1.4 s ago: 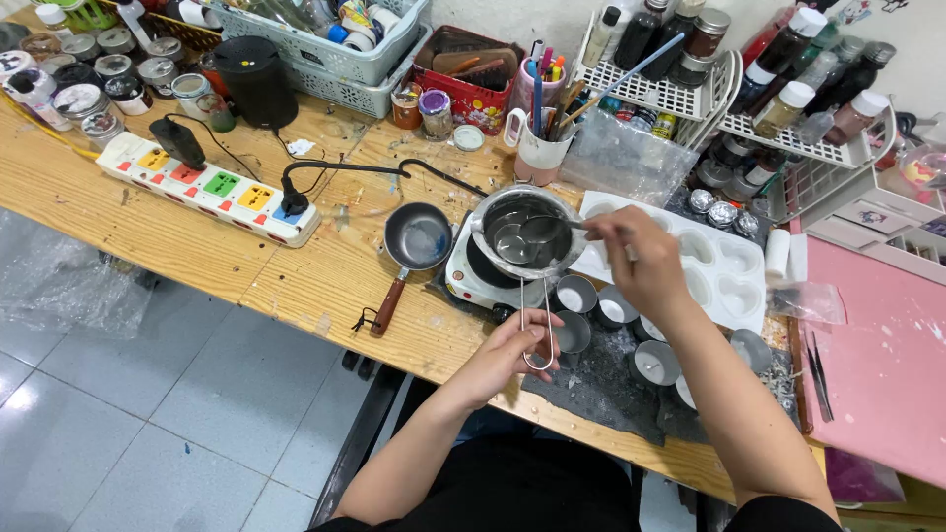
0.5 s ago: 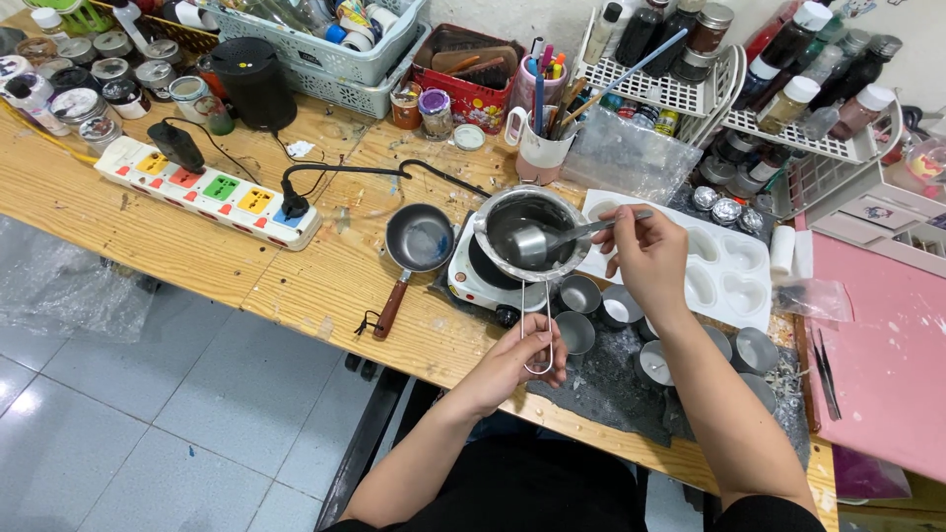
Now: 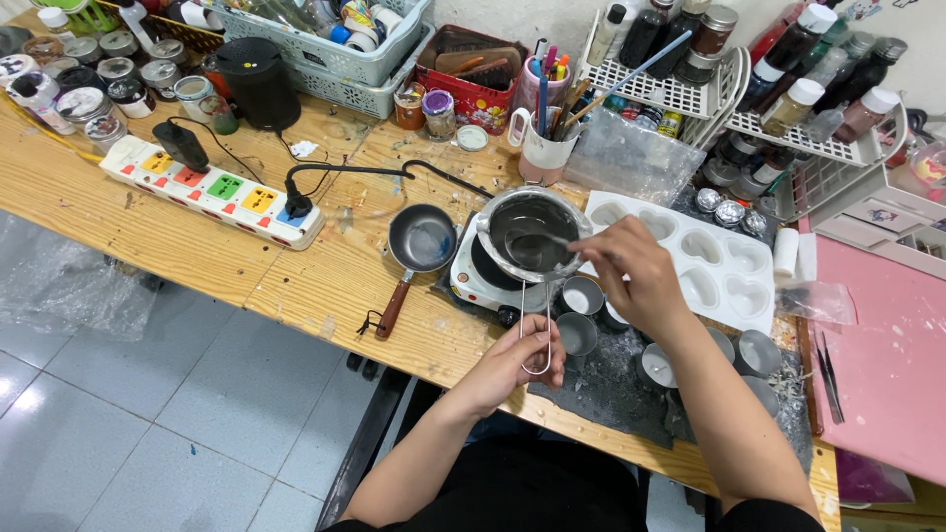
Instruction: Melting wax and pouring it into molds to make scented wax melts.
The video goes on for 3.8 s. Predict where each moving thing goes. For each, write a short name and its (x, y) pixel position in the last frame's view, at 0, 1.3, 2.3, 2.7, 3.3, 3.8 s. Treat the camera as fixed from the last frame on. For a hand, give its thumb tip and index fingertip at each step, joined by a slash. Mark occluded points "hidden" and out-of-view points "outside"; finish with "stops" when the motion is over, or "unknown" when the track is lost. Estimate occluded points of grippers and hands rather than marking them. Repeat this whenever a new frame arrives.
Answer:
metal spoon: (562, 242) (579, 231) (581, 239) (575, 244) (584, 234) (583, 244)
small metal cup: (532, 253) (532, 243) (529, 253) (522, 250) (518, 245) (507, 241)
left hand: (545, 333)/(555, 337) (526, 312)/(541, 320) (525, 313)/(540, 321) (526, 315)/(542, 321) (522, 319)/(539, 324) (524, 323)/(543, 322)
right hand: (583, 252)/(576, 245) (607, 221)/(596, 223) (622, 220)/(604, 228) (610, 226)/(590, 234) (609, 230)/(602, 230) (663, 302)/(677, 286)

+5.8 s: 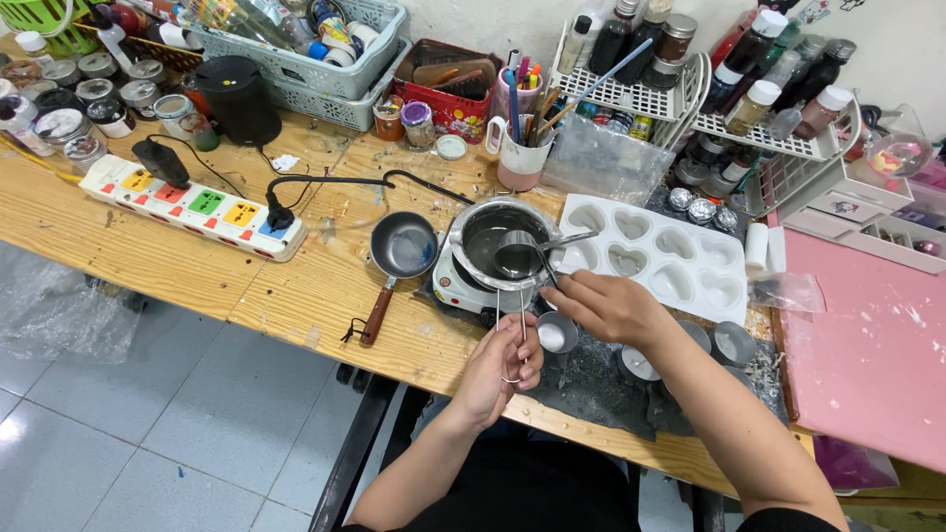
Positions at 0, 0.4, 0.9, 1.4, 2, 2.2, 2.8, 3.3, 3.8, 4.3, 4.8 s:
black tweezers: (548, 269) (561, 292) (573, 278) (675, 285) (724, 321) (718, 319) (718, 270) (551, 233) (722, 256) (824, 361) (814, 362)
small metal cup: (516, 253) (520, 260) (526, 253) (602, 292) (599, 341) stops
small metal cup: (654, 318) (654, 318) (654, 318) (654, 318) (654, 318) (654, 317) (624, 272) (502, 251) (491, 246) stops
right hand: (572, 305)/(546, 285) (580, 326)/(558, 306) (572, 301)/(572, 289) (680, 280)/(677, 271) (707, 321)/(709, 310) (709, 316)/(713, 307) (721, 264)/(725, 257) (539, 235)/(543, 222) (723, 268)/(733, 261) (808, 361)/(820, 362) (760, 325)/(782, 321)

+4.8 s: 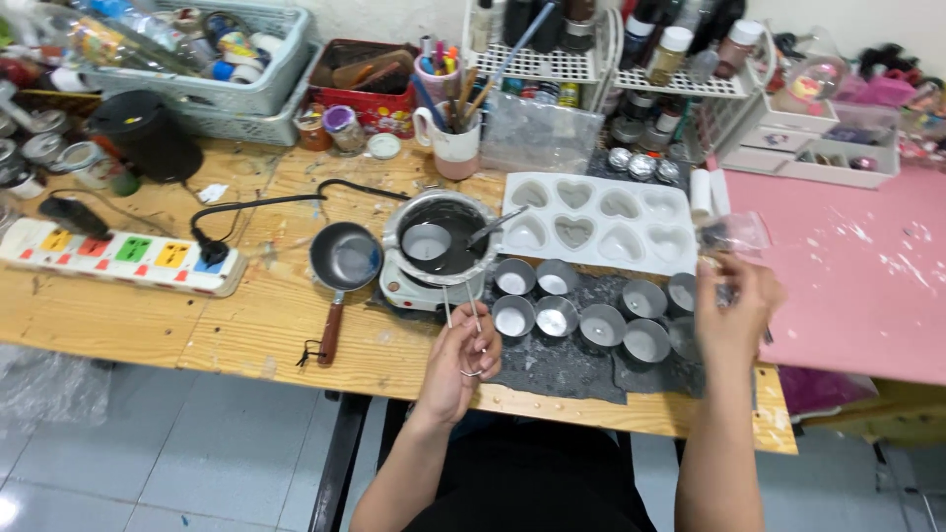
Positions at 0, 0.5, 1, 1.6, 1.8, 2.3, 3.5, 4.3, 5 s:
metal spoon: (494, 226) (492, 223) (478, 215) (460, 228) (440, 232) (453, 228) (446, 229) (469, 246) (462, 232)
black tweezers: (748, 298) (728, 303) stops
small metal cup: (426, 242) (426, 242) (441, 257) (442, 248) (419, 240) (435, 239) (429, 238) (434, 261) (442, 252)
left hand: (471, 320)/(483, 313) (475, 321)/(486, 316) (476, 319)/(487, 315) (473, 320)/(485, 314) (471, 319)/(484, 315) (465, 321)/(480, 316) (461, 324)/(478, 318) (454, 325)/(471, 320) (448, 326)/(468, 322)
right hand: (703, 271)/(722, 263) (514, 203)/(505, 206) (536, 199)/(523, 203) (494, 232)/(489, 228) (475, 241)/(468, 234) (478, 242)/(476, 232) (480, 233)/(477, 227) (492, 228)/(490, 230) (487, 229)/(487, 226)

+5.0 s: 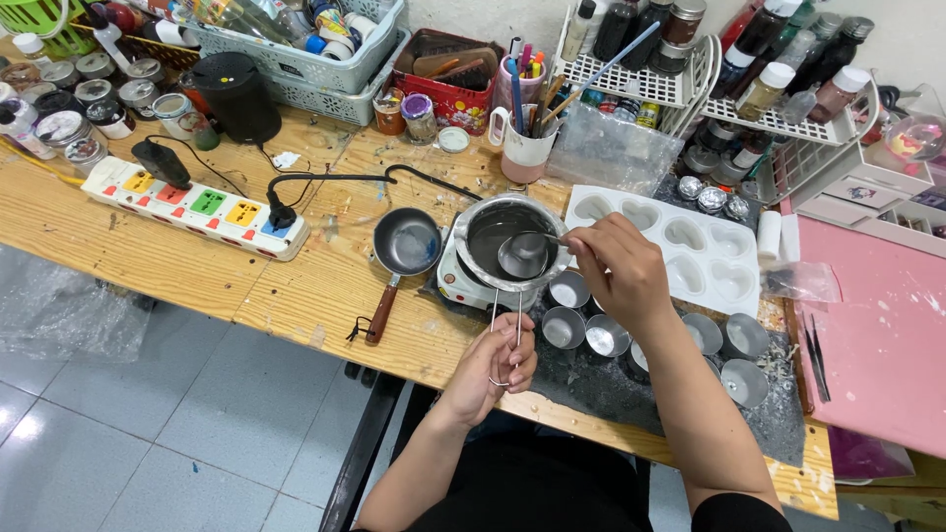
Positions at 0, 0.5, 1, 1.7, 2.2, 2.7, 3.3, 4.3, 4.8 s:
right hand: (571, 239)/(572, 237) (586, 219)/(580, 221) (583, 224)/(577, 227) (584, 223)/(575, 225) (603, 206)/(587, 216) (586, 227)/(580, 231) (566, 239)/(563, 241) (556, 243)/(556, 241) (563, 242)/(564, 239)

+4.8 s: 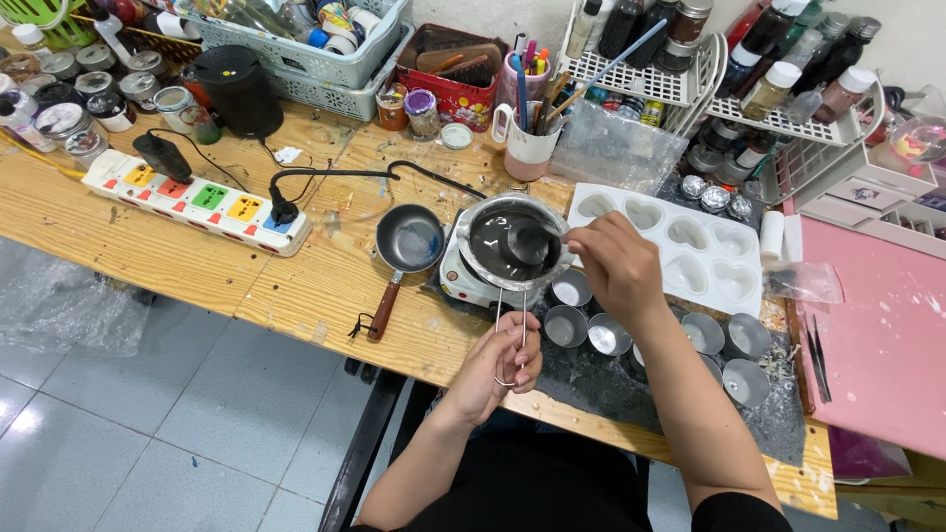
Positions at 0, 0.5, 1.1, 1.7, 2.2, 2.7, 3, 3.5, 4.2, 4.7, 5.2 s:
metal spoon: (547, 232) (550, 248) (542, 251) (556, 230) (551, 230) (554, 231) (550, 234) (555, 239) (540, 246) (533, 244) (522, 246)
small metal cup: (525, 245) (522, 256) (514, 258) (517, 245) (510, 249) (512, 260) (517, 262) (524, 255) (515, 245) (515, 250) (514, 256)
right hand: (568, 240)/(570, 237) (578, 238)/(574, 241) (578, 236)/(573, 240) (583, 223)/(576, 228) (600, 214)/(584, 220) (574, 242)/(576, 239) (586, 238)/(581, 239) (587, 238)/(584, 241) (559, 252)/(556, 247) (547, 246)/(548, 243) (531, 235)/(533, 232)

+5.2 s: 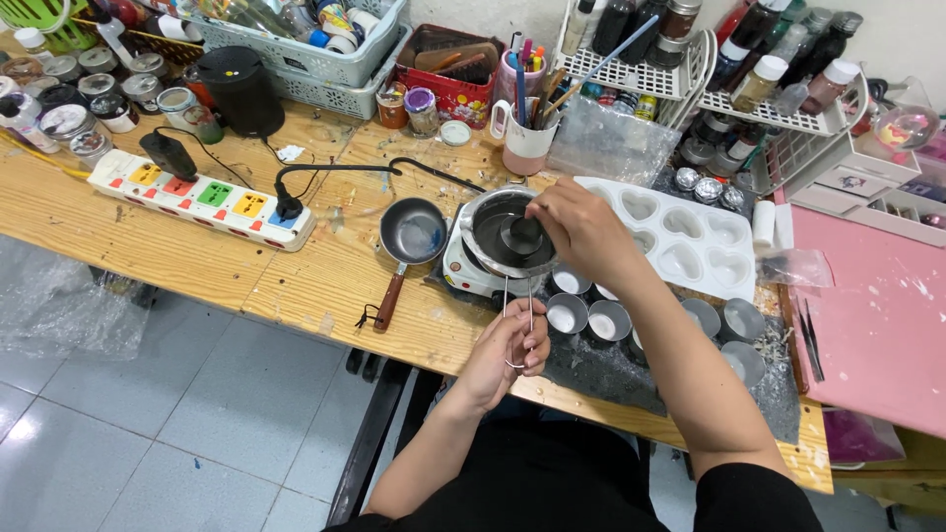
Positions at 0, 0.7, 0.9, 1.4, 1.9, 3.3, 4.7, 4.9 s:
metal spoon: (526, 226) (545, 258) (545, 260) (528, 241) (541, 246) (552, 255) (564, 235) (556, 226)
right hand: (535, 216)/(537, 213) (563, 293)/(561, 281) (570, 300)/(568, 289) (542, 250)/(541, 242) (551, 239)/(547, 234) (564, 255)/(558, 250) (604, 220)/(584, 228) (591, 226)/(576, 228)

